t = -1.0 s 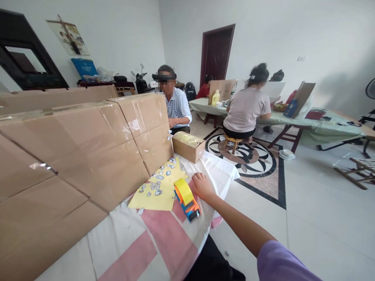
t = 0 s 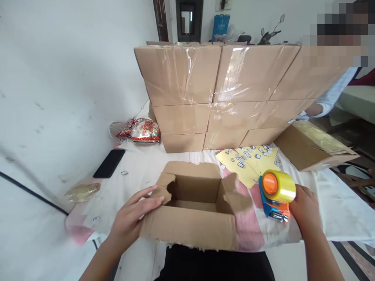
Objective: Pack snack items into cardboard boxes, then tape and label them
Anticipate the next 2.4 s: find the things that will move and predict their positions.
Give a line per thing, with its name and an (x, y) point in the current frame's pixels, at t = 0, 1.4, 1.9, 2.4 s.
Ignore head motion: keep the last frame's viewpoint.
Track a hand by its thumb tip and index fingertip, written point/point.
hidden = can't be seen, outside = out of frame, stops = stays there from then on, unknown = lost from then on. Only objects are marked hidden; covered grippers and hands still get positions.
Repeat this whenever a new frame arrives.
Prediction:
small brown cardboard box: (193, 207) (216, 182) stops
red snack bag: (134, 129) (123, 122) hidden hidden
left hand: (148, 208)/(159, 203) (119, 118)/(125, 124) unknown

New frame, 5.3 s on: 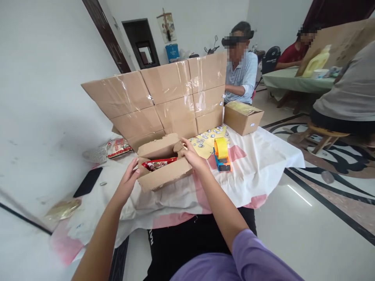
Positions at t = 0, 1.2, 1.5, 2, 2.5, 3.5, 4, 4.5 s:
small brown cardboard box: (163, 165) (164, 174) (166, 175) (166, 173) (168, 175) (165, 171) stops
right hand: (181, 154)/(179, 139) (187, 164)/(184, 146) (188, 163)/(184, 147) (188, 162)/(185, 148) (185, 152)/(183, 162) (222, 149)/(225, 145) (215, 157)/(215, 155) (230, 152)/(221, 162)

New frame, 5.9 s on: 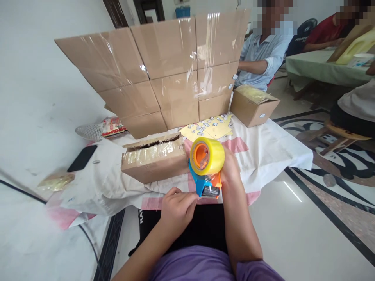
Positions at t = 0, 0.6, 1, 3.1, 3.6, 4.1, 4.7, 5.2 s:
orange and blue tape dispenser with yellow roll: (206, 166) (205, 163) (207, 162) hidden (207, 173) (212, 172) (231, 139) (222, 139)
strip of clear tape: hidden (198, 202) (194, 197) hidden hidden hidden (186, 192) (152, 174)
left hand: (194, 196)/(197, 202) (194, 205)/(198, 208) (191, 202)/(195, 190) (182, 198)/(183, 207) (196, 190)/(197, 200) (214, 197)/(214, 201) (192, 183)/(194, 188) (154, 163)/(158, 163)

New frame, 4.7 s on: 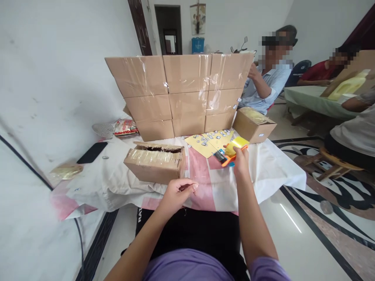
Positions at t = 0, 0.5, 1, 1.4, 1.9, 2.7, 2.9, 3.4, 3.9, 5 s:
small brown cardboard box: (155, 163) (155, 163) (155, 163) (155, 163) (155, 163) (163, 165) (162, 166) stops
orange and blue tape dispenser with yellow roll: (232, 151) (224, 151) stops
strip of clear tape: (190, 192) (164, 172) (142, 168) (158, 164) (164, 169) (148, 149) (148, 150) (140, 148) (145, 151) (145, 152)
left hand: (197, 185)/(198, 190) (167, 163)/(169, 164) (144, 157)/(145, 158) (153, 163)/(159, 163) (142, 182)/(144, 181) (128, 151)/(134, 142) (127, 149)/(132, 143) (127, 151)/(131, 146) (130, 156)/(127, 144) (128, 155)/(128, 149)
right hand: (233, 147)/(232, 145) (219, 150)/(222, 154) (221, 148)/(224, 157) (160, 162)/(161, 163) (173, 148)/(178, 154) (132, 144)/(141, 147) (139, 144)/(144, 148) (125, 138)/(136, 143) (129, 147)/(139, 149) (134, 150)/(142, 150)

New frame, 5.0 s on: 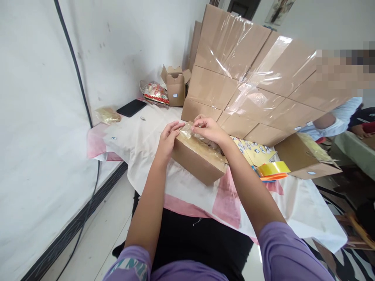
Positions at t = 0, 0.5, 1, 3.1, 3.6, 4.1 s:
small brown cardboard box: (198, 155) (199, 156) (199, 156) (200, 141) (201, 142) (202, 143)
small blue and white label sticker: hidden hidden hidden (250, 137) (235, 151) (230, 157)
left hand: (179, 131)/(180, 124) (183, 134)/(181, 124) (182, 135)/(183, 124) (187, 134)/(186, 128) unknown
right hand: (189, 130)/(193, 133) (187, 130)/(197, 133) (188, 132)/(197, 133) (248, 134)/(249, 135) (235, 150)/(235, 149) (229, 158)/(233, 157)

